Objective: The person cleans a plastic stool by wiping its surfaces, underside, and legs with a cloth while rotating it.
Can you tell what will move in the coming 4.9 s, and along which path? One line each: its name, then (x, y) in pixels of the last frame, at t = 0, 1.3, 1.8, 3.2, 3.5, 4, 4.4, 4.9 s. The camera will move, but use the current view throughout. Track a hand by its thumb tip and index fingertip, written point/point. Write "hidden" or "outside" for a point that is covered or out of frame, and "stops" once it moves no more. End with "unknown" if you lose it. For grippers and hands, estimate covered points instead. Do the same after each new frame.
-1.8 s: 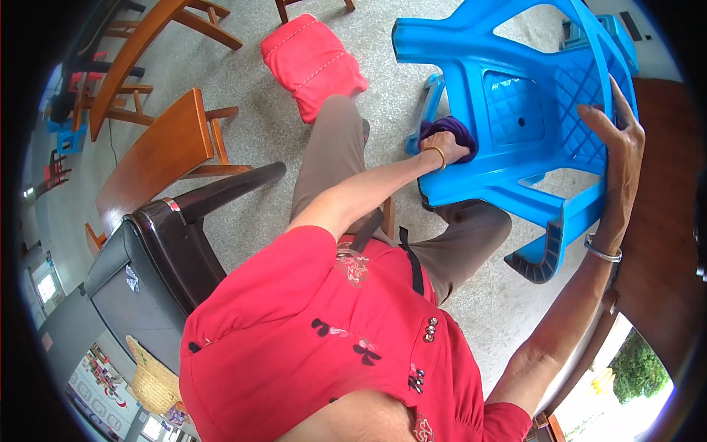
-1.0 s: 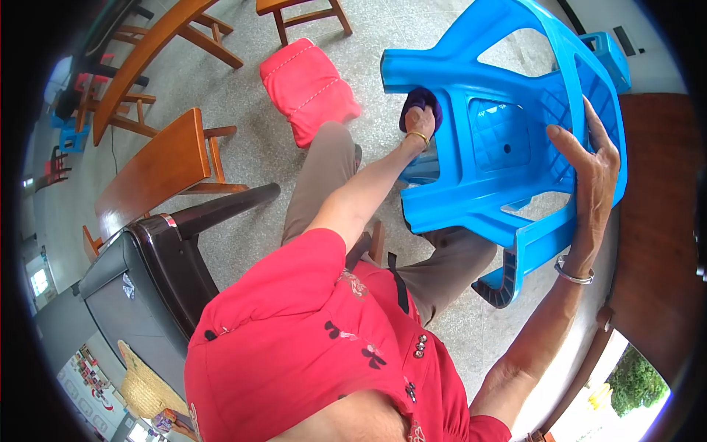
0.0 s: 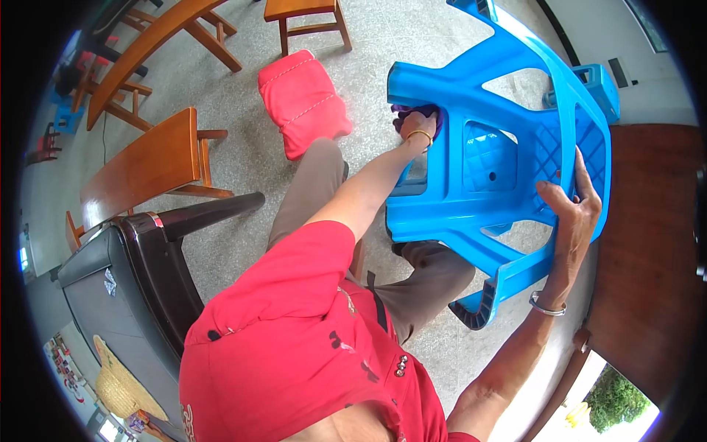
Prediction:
large blue plastic stool: (506, 164) (504, 170) (502, 164) (492, 155) (496, 159) (508, 176) (542, 158) (560, 146)
purple cloth: (418, 118) (451, 117) (455, 176) (373, 88) (373, 85) (448, 128) (433, 137) (505, 110)
left hand: (436, 112)/(421, 122) (457, 132)/(452, 130) (455, 189)/(452, 187) (371, 104)/(377, 100) (365, 104)/(369, 99) (456, 104)/(457, 102) (484, 130)/(487, 124) (518, 140)/(520, 133)
right hand: (545, 186)/(575, 149) (548, 170)/(570, 140) (551, 176)/(577, 144) (512, 157)/(543, 112) (526, 175)/(553, 124) (580, 214)/(584, 142) (571, 243)/(577, 171) (563, 247)/(573, 173)

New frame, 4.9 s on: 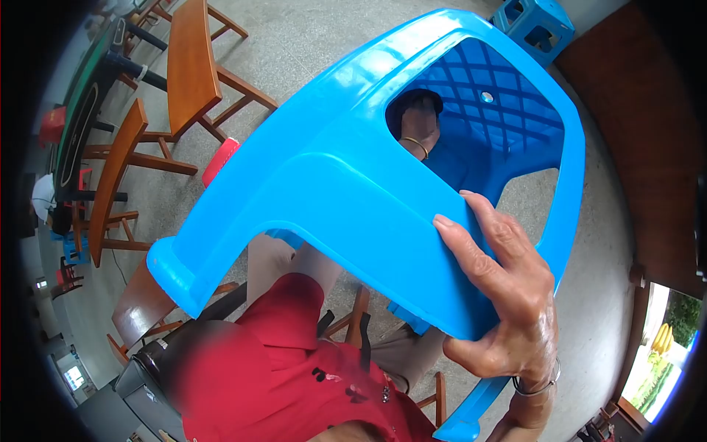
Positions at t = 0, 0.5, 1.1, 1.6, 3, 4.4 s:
large blue plastic stool: (403, 182) (408, 174) (397, 285) (374, 297) (400, 254) (443, 194)
purple cloth: (414, 108) (453, 165) (393, 169) (362, 196) (322, 201) (361, 219)
left hand: (448, 135)/(446, 125) (489, 181)/(491, 174) (390, 156)/(391, 145) (332, 224)/(332, 216) (313, 187)/(312, 173) (354, 234)/(356, 223)
right hand: (461, 338)/(433, 228) (456, 332)/(429, 230) (456, 334)/(452, 216) (440, 324)/(448, 216) (517, 320)/(605, 257) (442, 307)/(452, 283)

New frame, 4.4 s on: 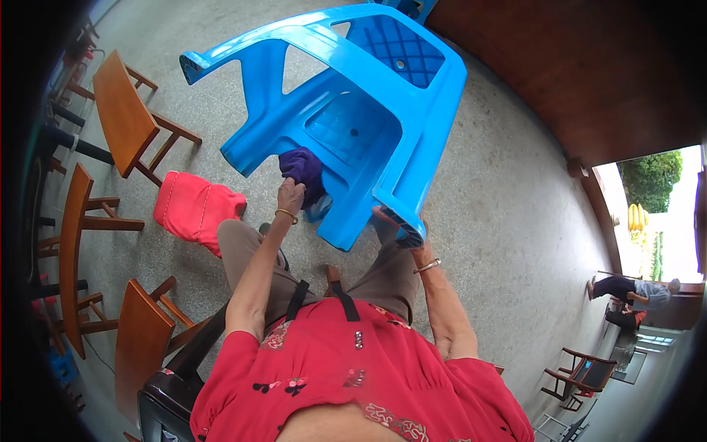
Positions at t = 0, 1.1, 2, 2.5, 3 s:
large blue plastic stool: (356, 122) (353, 115) (345, 151) (334, 154) (313, 158)
purple cloth: (303, 173) (302, 223) (334, 176) (360, 158) (359, 162)
left hand: (301, 186)/(300, 180) (302, 227)/(304, 224) (347, 184)/(353, 183) (379, 161)/(380, 161) (390, 160)/(384, 161)
right hand: (394, 205)/(395, 190) (430, 17)/(429, 27) (354, 100)/(364, 57) (338, 102)/(355, 65) (314, 121)/(323, 75)

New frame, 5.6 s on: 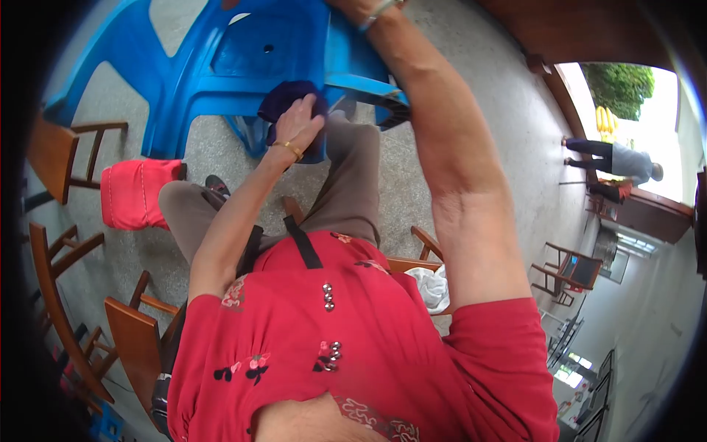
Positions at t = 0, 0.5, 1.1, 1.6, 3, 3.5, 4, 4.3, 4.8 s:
large blue plastic stool: hidden (249, 84) (235, 92) (221, 99) (179, 97) (174, 91) (219, 68) (225, 59) (215, 46)
purple cloth: hidden (282, 136) (261, 111) (267, 145) (223, 121) (237, 129) (234, 119) (190, 121) (200, 118)

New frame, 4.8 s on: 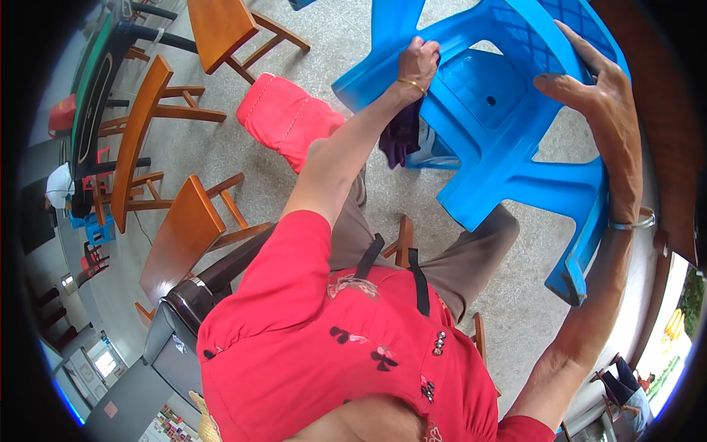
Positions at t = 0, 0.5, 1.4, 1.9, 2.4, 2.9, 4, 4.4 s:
large blue plastic stool: (497, 110) (499, 110) (482, 117) (496, 108) (511, 84) (506, 78) (485, 80) (528, 29)
purple cloth: (403, 119) (414, 101) (380, 100) (347, 159) (403, 6) (418, 48) (320, 18) outside
left hand: (439, 51)/(439, 51) (440, 91)/(437, 91) (373, 100)/(372, 98) (340, 123)/(338, 117) (426, 7)/outside (417, 57)/(419, 50) (325, 62)/(371, 10) (412, 12)/outside
right hand: (544, 79)/(557, 29) (536, 65)/(549, 17) (532, 73)/(536, 47) (534, 64)/(551, 19) (544, 69)/(556, 18) (536, 65)/(556, 15) (555, 146)/(551, 51) (577, 152)/(554, 44)

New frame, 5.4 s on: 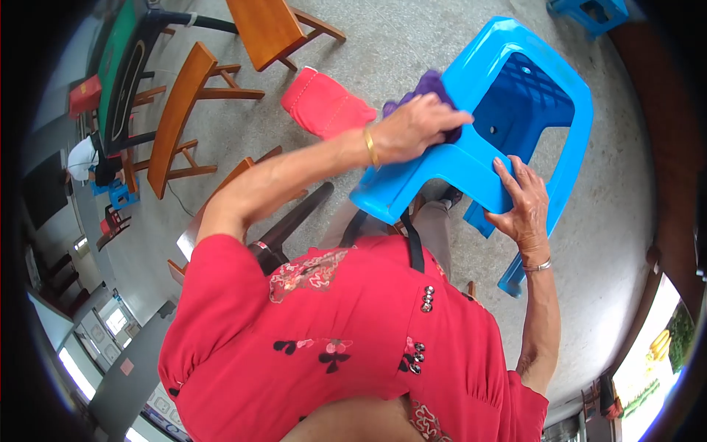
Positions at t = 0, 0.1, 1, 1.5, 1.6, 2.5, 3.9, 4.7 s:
large blue plastic stool: (492, 144) (485, 142) (473, 140) (479, 126) (482, 129) (496, 145) (479, 139) (486, 132)
purple cloth: (431, 104) (403, 133) (407, 106) (473, 37) (454, 43) (458, 96) (379, 134) (379, 136)
left hand: (440, 134)/(469, 117) (415, 163)/(445, 141) (420, 136)/(444, 103) (474, 36)/(487, 16) (468, 77)/(493, 64) (447, 119)/(472, 103) (377, 170)/(392, 130) (378, 163)/(397, 145)
right hand: (490, 209)/(494, 159) (492, 211)/(495, 162) (490, 205)/(486, 154) (486, 195)/(487, 143) (486, 196)/(488, 145) (513, 246)/(562, 214) (508, 249)/(540, 228) (508, 245)/(549, 218)

